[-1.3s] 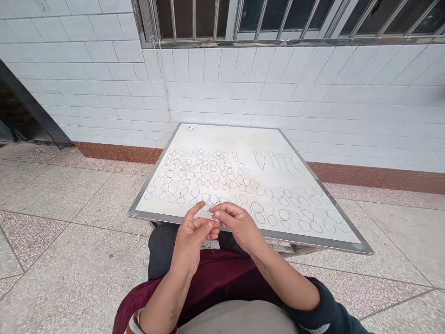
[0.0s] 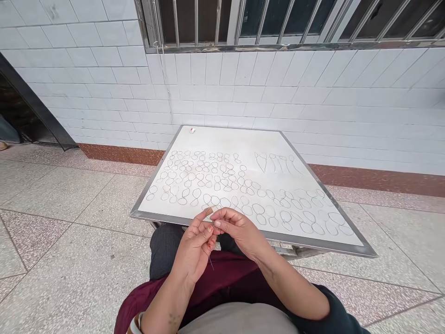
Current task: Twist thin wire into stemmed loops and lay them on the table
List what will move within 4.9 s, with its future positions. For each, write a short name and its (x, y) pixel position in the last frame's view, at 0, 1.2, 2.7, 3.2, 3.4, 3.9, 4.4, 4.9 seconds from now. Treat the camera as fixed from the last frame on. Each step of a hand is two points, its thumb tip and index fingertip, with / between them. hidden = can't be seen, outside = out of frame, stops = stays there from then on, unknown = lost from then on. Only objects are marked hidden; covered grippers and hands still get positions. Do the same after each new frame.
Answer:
thin wire loop: (211, 225) (215, 237) (214, 237) (212, 229) (212, 228) (206, 232) (206, 231) (201, 232)
left hand: (214, 226)/(210, 209) (219, 239)/(212, 217) (217, 232)/(205, 208) (209, 228)/(197, 209) (206, 225)/(195, 208) (204, 221)/(193, 207) (204, 222)/(194, 207) (198, 221)/(186, 205)
right hand: (215, 222)/(212, 220) (219, 224)/(216, 227) (215, 228)/(219, 220) (215, 224)/(215, 222) (216, 224)/(216, 223) (206, 233)/(208, 234) (206, 233)/(206, 236) (208, 237)/(204, 242)

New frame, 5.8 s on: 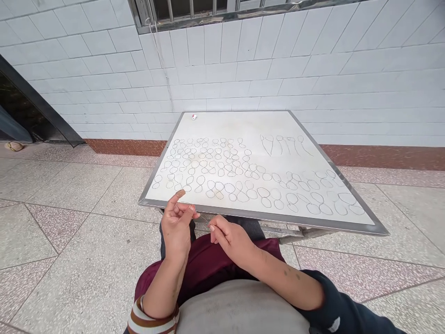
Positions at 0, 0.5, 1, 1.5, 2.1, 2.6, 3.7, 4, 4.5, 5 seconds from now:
thin wire loop: (202, 219) (197, 215) (192, 214) (198, 215) (206, 217) (202, 226) (200, 237) (206, 231) (207, 223) (208, 214)
left hand: (193, 205)/(183, 192) (178, 201)/(168, 187) (187, 199)/(178, 185) (193, 203)/(184, 187) (206, 210)/(191, 191) (198, 213)/(193, 198) (184, 215)/(185, 209) (186, 215)/(189, 208) (198, 212)/(200, 203) (200, 206)/(203, 199)
right hand: (212, 226)/(211, 234) (223, 217)/(218, 224) (202, 221)/(199, 221) (207, 223)/(203, 228) (210, 219)/(206, 226) (208, 232)/(199, 234) (219, 256)/(208, 258) (229, 236)/(219, 236) (212, 226)/(209, 228) (214, 218)/(211, 221)

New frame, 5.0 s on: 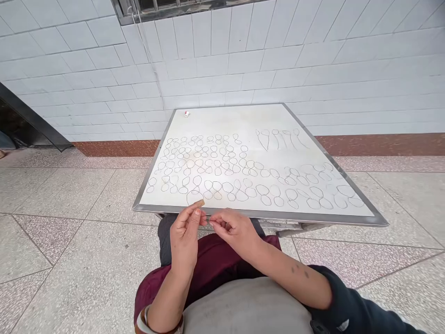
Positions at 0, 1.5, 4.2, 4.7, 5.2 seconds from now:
thin wire loop: (207, 219) (211, 213) hidden hidden (251, 135)
thin wire loop: (236, 139) (236, 139) (236, 139) (241, 138) (231, 132)
left hand: (199, 212)/(201, 203) (206, 208)/(190, 192) unknown
right hand: (214, 222)/(211, 226) (211, 206)/(210, 204) (243, 139)/(245, 138) (237, 140)/(240, 138) (233, 141)/(233, 144)

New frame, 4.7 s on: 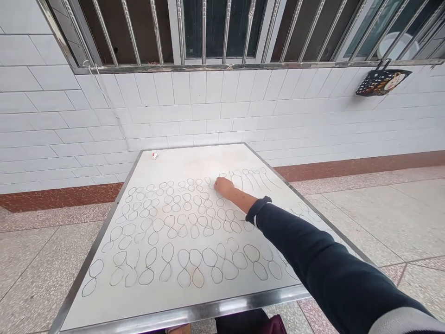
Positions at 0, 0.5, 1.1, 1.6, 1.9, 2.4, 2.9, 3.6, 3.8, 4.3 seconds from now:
right hand: (213, 186)/(215, 183) (209, 210)/(209, 212) outside outside outside outside outside outside outside outside

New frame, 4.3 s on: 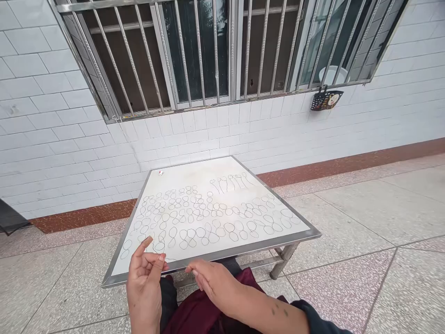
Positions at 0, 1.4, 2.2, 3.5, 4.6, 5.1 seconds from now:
thin wire loop: (174, 264) (183, 288) (178, 280) (187, 262) (194, 271) (195, 272)
left hand: (164, 253)/(150, 238) (160, 271)/(149, 255) (172, 275)/(163, 256) (185, 266)/(176, 247) (191, 268)/(179, 252) (193, 268)/(183, 250)
right hand: (196, 271)/(186, 275) (213, 301)/(213, 313) (183, 285)/(183, 292) (186, 249)/(186, 252) (190, 253)/(187, 256) (191, 257)/(187, 263)

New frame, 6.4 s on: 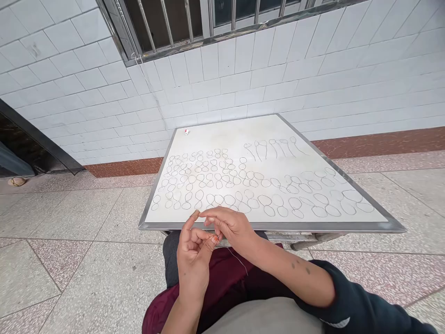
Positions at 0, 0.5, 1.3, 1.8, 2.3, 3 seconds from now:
thin wire loop: (218, 238) (213, 235) (196, 230) (200, 241) (201, 243) (200, 252)
left hand: (215, 235)/(197, 213) (209, 234)/(189, 214) (191, 227)/(178, 209) (190, 233)/(180, 214) (192, 237)/(181, 217) (177, 246)/(165, 224)
right hand: (211, 219)/(198, 218) (210, 213)/(205, 218) (204, 232)/(203, 239) (213, 243)/(210, 251) (220, 245)/(216, 255) (232, 254)/(227, 261)

